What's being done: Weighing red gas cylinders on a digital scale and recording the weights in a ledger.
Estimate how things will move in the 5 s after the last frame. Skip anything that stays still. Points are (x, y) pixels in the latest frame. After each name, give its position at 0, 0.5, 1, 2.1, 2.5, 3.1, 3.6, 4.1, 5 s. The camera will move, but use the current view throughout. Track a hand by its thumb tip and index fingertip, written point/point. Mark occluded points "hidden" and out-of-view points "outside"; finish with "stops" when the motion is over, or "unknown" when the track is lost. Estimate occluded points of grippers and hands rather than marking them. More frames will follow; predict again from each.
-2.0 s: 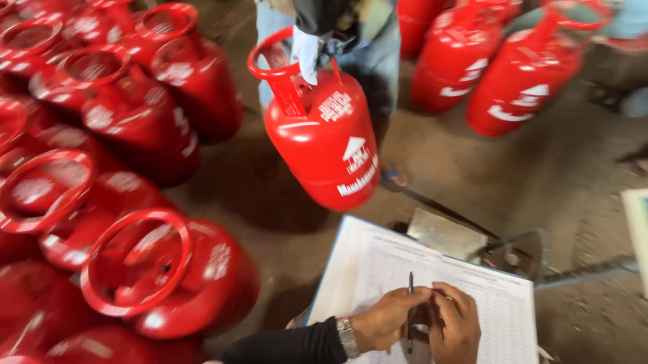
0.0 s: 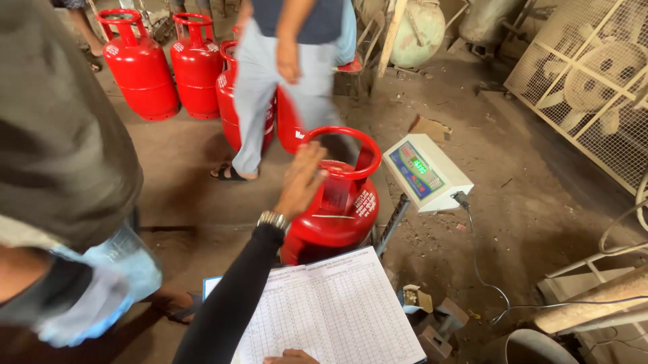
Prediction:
ledger with blue cover: hidden (311, 320) (322, 305) (306, 329) (308, 330) (312, 324) (308, 326) (305, 333) (293, 342)
black pen: hidden (296, 295) (305, 309) (299, 303) (294, 344) (317, 348) (319, 352) (401, 333) (389, 292)
left hand: (324, 174)/(321, 153) (308, 292)/(314, 299) (317, 303)/(318, 309) (311, 296)/(324, 299) (293, 323)/(321, 327) (239, 343)/(231, 322) (255, 345)/(232, 317) (257, 338)/(233, 316) (334, 336)/(328, 297)

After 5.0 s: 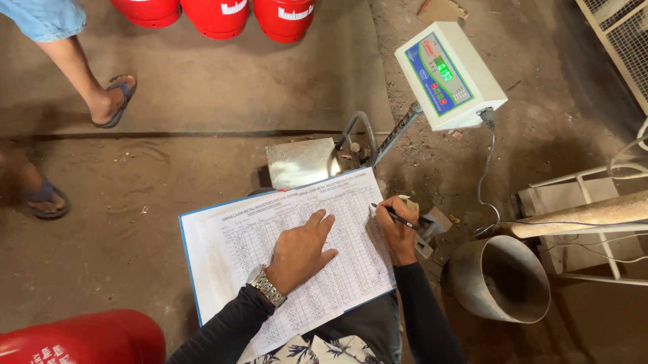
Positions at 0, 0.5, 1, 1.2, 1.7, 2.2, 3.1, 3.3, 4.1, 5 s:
ledger with blue cover: (289, 258) (288, 256) (288, 257) (288, 257) (308, 244) (308, 244) (306, 235) (313, 239) (298, 238) (292, 226)
black pen: (393, 215) (395, 215) (397, 215) (397, 212) (336, 228) (332, 175) (325, 73) (317, 66) (291, 215) (302, 230)
red gas cylinder: hidden hidden hidden hidden (32, 147) (32, 147) (330, 122) (322, 117) (328, 124) (328, 124)
left hand: (334, 255)/(329, 217) (336, 255)/(330, 217) (334, 254)/(328, 218) (335, 254)/(329, 217) (336, 214)/(341, 211) (275, 153)/(278, 145) (338, 78)/(336, 67) (329, 72)/(329, 55) (306, 211)/(312, 218) (314, 226)/(313, 228)
right hand: (381, 205)/(382, 208) (382, 205)/(381, 209) (383, 205)/(383, 210) (384, 205)/(383, 208) (335, 230)/(333, 212) (355, 207)/(354, 205) (342, 236)/(343, 236) (305, 263)/(306, 259) (309, 266)/(304, 259) (357, 130)/(359, 125)

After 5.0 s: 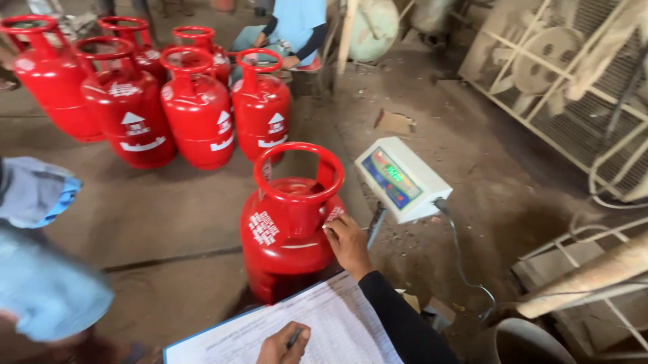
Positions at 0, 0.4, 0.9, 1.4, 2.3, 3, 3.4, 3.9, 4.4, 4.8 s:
ledger with blue cover: (283, 334) (285, 336) outside outside outside outside outside outside outside outside
black pen: (295, 337) (295, 329) (295, 359) outside outside (362, 363) (355, 346) (355, 347) (356, 347) (367, 337)
small marking stick: (328, 230) (321, 225) (312, 331) outside hidden hidden hidden hidden hidden hidden
left hand: (306, 330)/(306, 332) (307, 322)/(307, 329) (285, 328)/(315, 322) outside/(330, 358) outside/(206, 340) (308, 357)/(293, 325) (307, 357)/(292, 327) (307, 358)/(291, 329) (307, 359)/(292, 331) (312, 350)/(296, 323)
right hand: (326, 228)/(327, 224) (325, 231)/(327, 231) (314, 344)/(311, 332) outside/(404, 363) outside (339, 354)/(336, 350) (339, 337)/(342, 340) (339, 337)/(344, 342) (341, 335)/(345, 342) (353, 334)/(354, 337)

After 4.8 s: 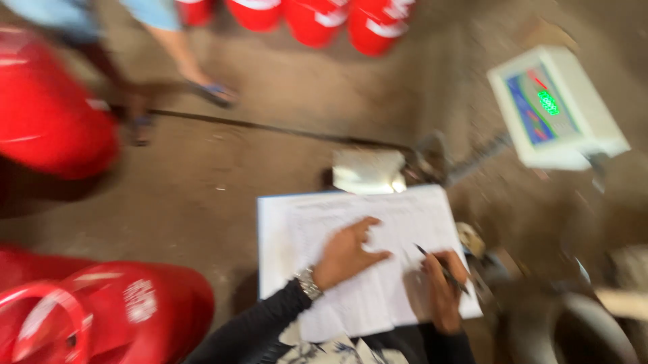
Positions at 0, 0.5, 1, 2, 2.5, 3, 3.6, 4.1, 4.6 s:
ledger with blue cover: (364, 263) (359, 242) (372, 246) (382, 250) (366, 246) (370, 245) (379, 239) (374, 226) (371, 231)
black pen: (441, 269) (369, 253) (370, 160) hidden hidden (349, 222) (345, 239) (349, 232) (353, 239)
small marking stick: hidden hidden hidden hidden hidden hidden (483, 219) (484, 148) (466, 139)
red gas cylinder: (46, 111) (46, 111) (46, 111) (496, 165) (478, 166) (439, 148) stops
left hand: (389, 256)/(380, 226) (381, 241)/(392, 246) (389, 162)/(392, 167) (470, 120)/(481, 94) (456, 113)/(464, 93) (367, 221)/(372, 228) (360, 234)/(362, 237) (362, 228)/(361, 230) (370, 235)/(367, 236)
right hand: (428, 260)/(427, 263) (384, 253)/(389, 239) (354, 283)/(350, 275) (334, 280)/(341, 275) (302, 279)/(301, 272) (348, 284)/(344, 277) (474, 209)/(470, 198) (479, 144)/(483, 141) (465, 146)/(468, 147)

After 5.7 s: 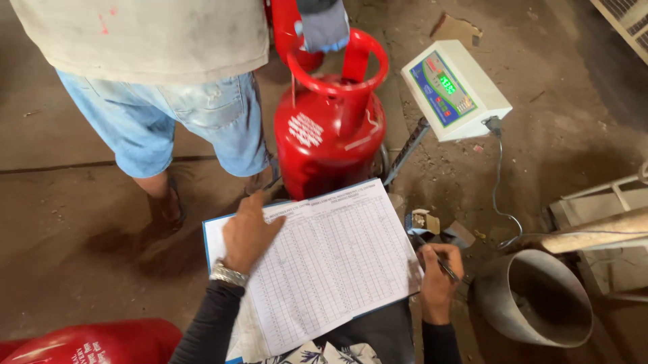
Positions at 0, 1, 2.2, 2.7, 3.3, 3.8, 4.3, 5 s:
ledger with blue cover: (314, 268) (296, 271) (293, 264) (291, 259) (289, 245) (298, 234) (290, 241) (304, 255)
black pen: (441, 264) (407, 258) (409, 259) (376, 250) (314, 222) (324, 228) (302, 223) hidden
small marking stick: hidden hidden hidden (311, 242) (365, 210) (383, 211) (377, 212) hidden
red gas cylinder: hidden hidden hidden outside outside outside outside (291, 137)
left hand: (286, 219)/(262, 194) (323, 251)/(314, 217) (325, 251)/(314, 220) (329, 242)/(325, 229) (326, 219)/(332, 215) (333, 228)/(329, 226) (317, 216)/(317, 221) (265, 114)/(255, 93)
right hand: (425, 248)/(427, 251) (393, 246)/(394, 249) (398, 248)/(397, 254) (369, 245)/(371, 242) (369, 210)/(369, 203) (375, 204)/(378, 201) (370, 208)/(371, 204) (370, 214)/(369, 210)

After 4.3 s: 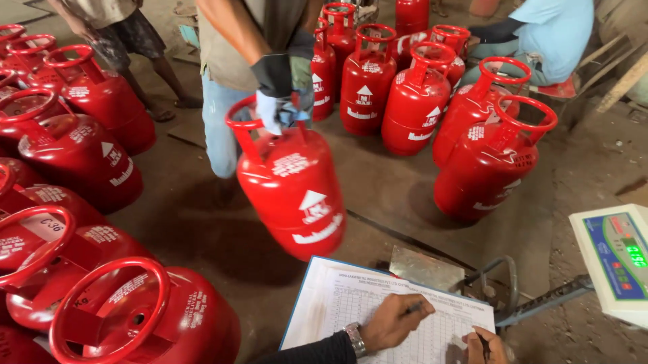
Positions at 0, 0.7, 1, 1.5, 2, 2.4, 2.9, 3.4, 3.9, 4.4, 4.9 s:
ledger with blue cover: (385, 318) (397, 340) (405, 342) (404, 343) (399, 344) (398, 331) (420, 337) (398, 327) (397, 328) (402, 356) (391, 356)
black pen: (412, 308) hidden hidden hidden (426, 286) (415, 330) (413, 341) (418, 342) (419, 340) (413, 330) outside
small marking stick: (482, 344) hidden hidden hidden hidden (485, 362) outside (510, 339) (507, 306) (503, 275) (398, 358)
red gas cylinder: (292, 187) (445, 233) (470, 247) (472, 247) (462, 241) stops
left hand: (431, 310)/(427, 316) (427, 202)/(426, 183) (478, 224)/(478, 203) (490, 223)/(492, 205) (443, 285)/(445, 303) (433, 334)/(425, 348) (430, 345)/(428, 350) (434, 348)/(429, 351) (433, 346)/(427, 345) (429, 331)/(432, 340) (393, 338)/(422, 358)
right hand: (475, 335)/(478, 331) (483, 341)/(482, 336) (485, 343)/(484, 339) (481, 338)/(481, 333) (481, 342)/(478, 335) (478, 354)/(477, 346) (468, 357)/(470, 351) (502, 333)/(501, 324) (494, 247)/(497, 244) (497, 273)/(500, 271) outside/(395, 360)

